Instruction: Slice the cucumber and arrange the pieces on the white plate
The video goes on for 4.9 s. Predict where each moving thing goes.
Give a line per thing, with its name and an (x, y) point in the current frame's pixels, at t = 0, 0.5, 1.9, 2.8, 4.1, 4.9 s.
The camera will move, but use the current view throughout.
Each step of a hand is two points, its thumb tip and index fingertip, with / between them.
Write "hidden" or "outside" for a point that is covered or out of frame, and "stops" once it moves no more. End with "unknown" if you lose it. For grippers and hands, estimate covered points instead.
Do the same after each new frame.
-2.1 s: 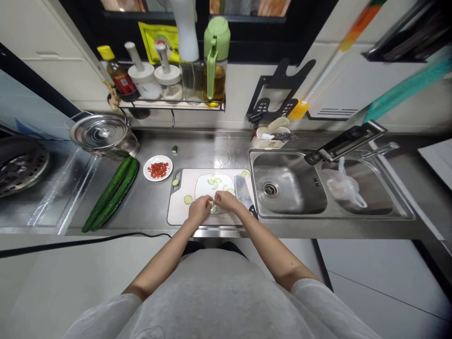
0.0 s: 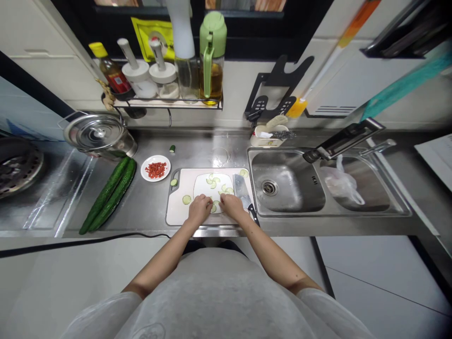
thin cucumber slice: (186, 200) (186, 200) (186, 200) (186, 200) (184, 199) (197, 195)
left hand: (211, 203)/(211, 204) (211, 202)/(211, 203) (182, 206)/(183, 205) (186, 201)/(182, 199) (181, 200)/(182, 199) (197, 198)/(197, 195)
right hand: (221, 202)/(222, 201) (219, 200)/(221, 200) (267, 196)/(266, 198) (254, 197)/(254, 199) (243, 196)/(243, 198) (201, 197)/(200, 196)

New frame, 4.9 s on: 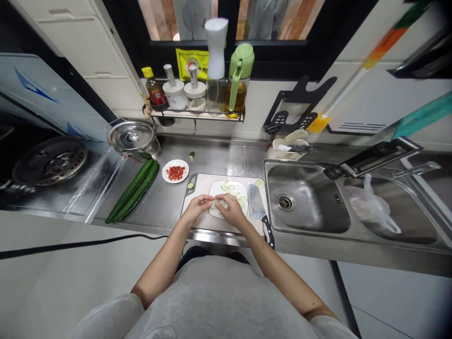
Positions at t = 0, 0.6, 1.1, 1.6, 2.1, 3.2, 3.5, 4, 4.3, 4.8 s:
left hand: (214, 202)/(213, 200) (217, 199)/(217, 206) (219, 199)/(216, 205) (218, 198)/(215, 198) (214, 195)/(213, 195) (214, 195)/(216, 193) (214, 195)/(215, 193) (214, 194)/(216, 193) (214, 194)/(216, 192) (203, 191)/(204, 189)
right hand: (217, 202)/(216, 201) (219, 203)/(217, 204) (221, 202)/(220, 206) (220, 201)/(219, 204) (218, 196)/(218, 199) (220, 200)/(219, 200) (218, 200)/(219, 200) (218, 200)/(219, 200) (218, 200)/(219, 200) (231, 194)/(229, 194)

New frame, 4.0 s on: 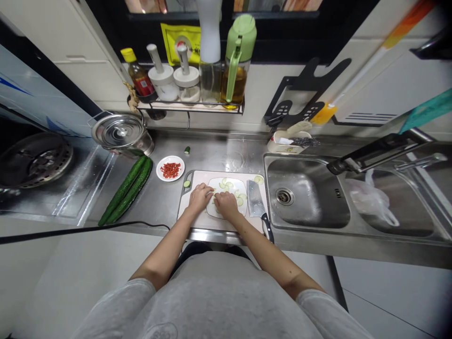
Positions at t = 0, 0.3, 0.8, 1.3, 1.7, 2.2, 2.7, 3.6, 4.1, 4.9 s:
thin cucumber slice: hidden hidden hidden (197, 201) (199, 201) (212, 202) (215, 204) (218, 206) (219, 209) (219, 210)
left hand: (212, 192)/(214, 190) (212, 193)/(214, 190) (199, 189)/(201, 187) (197, 204)/(193, 200) (197, 203)/(196, 200) (212, 208)/(211, 200) (215, 205)/(214, 205) (215, 206)/(218, 205) (217, 208)/(217, 208) (221, 216)/(218, 205)
right hand: (216, 198)/(217, 198) (216, 198)/(217, 198) (230, 192)/(227, 192) (265, 198)/(263, 197) (262, 202)/(260, 201) (215, 204)/(213, 202) (216, 204)/(218, 206) (222, 206)/(222, 209) (224, 208)/(223, 211) (220, 214)/(222, 216)

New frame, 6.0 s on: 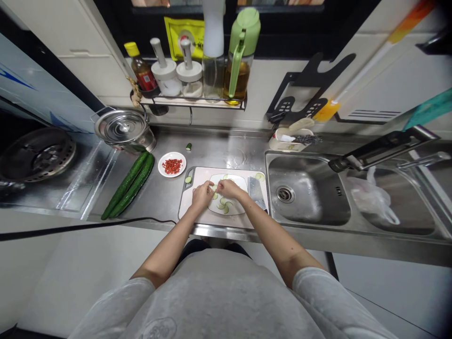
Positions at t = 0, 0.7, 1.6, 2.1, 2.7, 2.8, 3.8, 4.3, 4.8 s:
left hand: (212, 191)/(214, 185) (211, 190)/(214, 186) (211, 190)/(208, 187) (214, 190)/(209, 187) (214, 189)/(208, 187) (214, 189)/(208, 187) (212, 191)/(206, 188) (216, 206)/(213, 202) (207, 201)/(205, 200)
right hand: (217, 190)/(219, 191) (217, 189)/(218, 189) (222, 191)/(224, 190) (222, 191)/(225, 189) (222, 191)/(225, 189) (222, 191)/(225, 189) (245, 198)/(244, 199) (251, 204)/(250, 206) (262, 207)/(260, 206)

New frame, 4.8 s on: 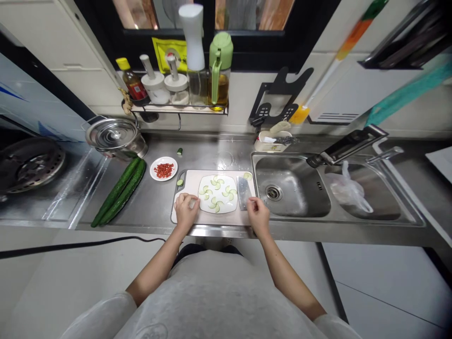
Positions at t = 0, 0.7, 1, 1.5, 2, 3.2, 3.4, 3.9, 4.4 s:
small red chili piece: hidden hidden hidden hidden (159, 169) (208, 191) (212, 190) (215, 181) (217, 180)
left hand: (198, 200)/(196, 199) (168, 191)/(167, 191) (155, 176)/(154, 174) (158, 172)/(159, 170) (159, 170)/(161, 171) (210, 190)/(208, 196) (211, 188)/(210, 190) (213, 178)/(210, 176) (216, 180)/(212, 177)
right hand: (248, 202)/(248, 201) (269, 198)/(272, 197) (264, 196)/(268, 194) (257, 193)/(261, 193) (254, 191)/(258, 191) (210, 193)/(210, 197) (217, 190)/(216, 193) (220, 180)/(219, 182) (219, 179)/(219, 182)

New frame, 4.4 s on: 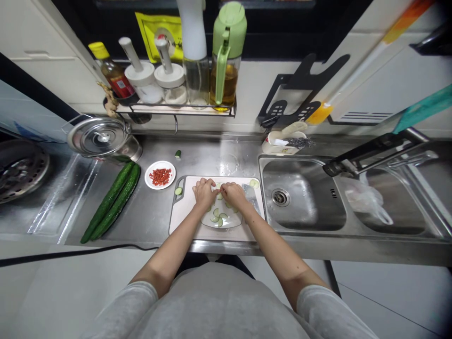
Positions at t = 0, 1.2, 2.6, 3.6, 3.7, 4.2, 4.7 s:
left hand: (219, 189)/(214, 187) (208, 187)/(208, 186) (218, 189)/(216, 187) (216, 187)/(214, 186) (214, 187)/(211, 186) (189, 189)/(188, 189) (163, 188)/(162, 187)
right hand: (222, 189)/(222, 191) (222, 191)/(220, 191) (222, 189)/(222, 191) (228, 186)/(227, 187) (229, 186)/(228, 187) (242, 194)/(243, 195) (248, 202)/(250, 203)

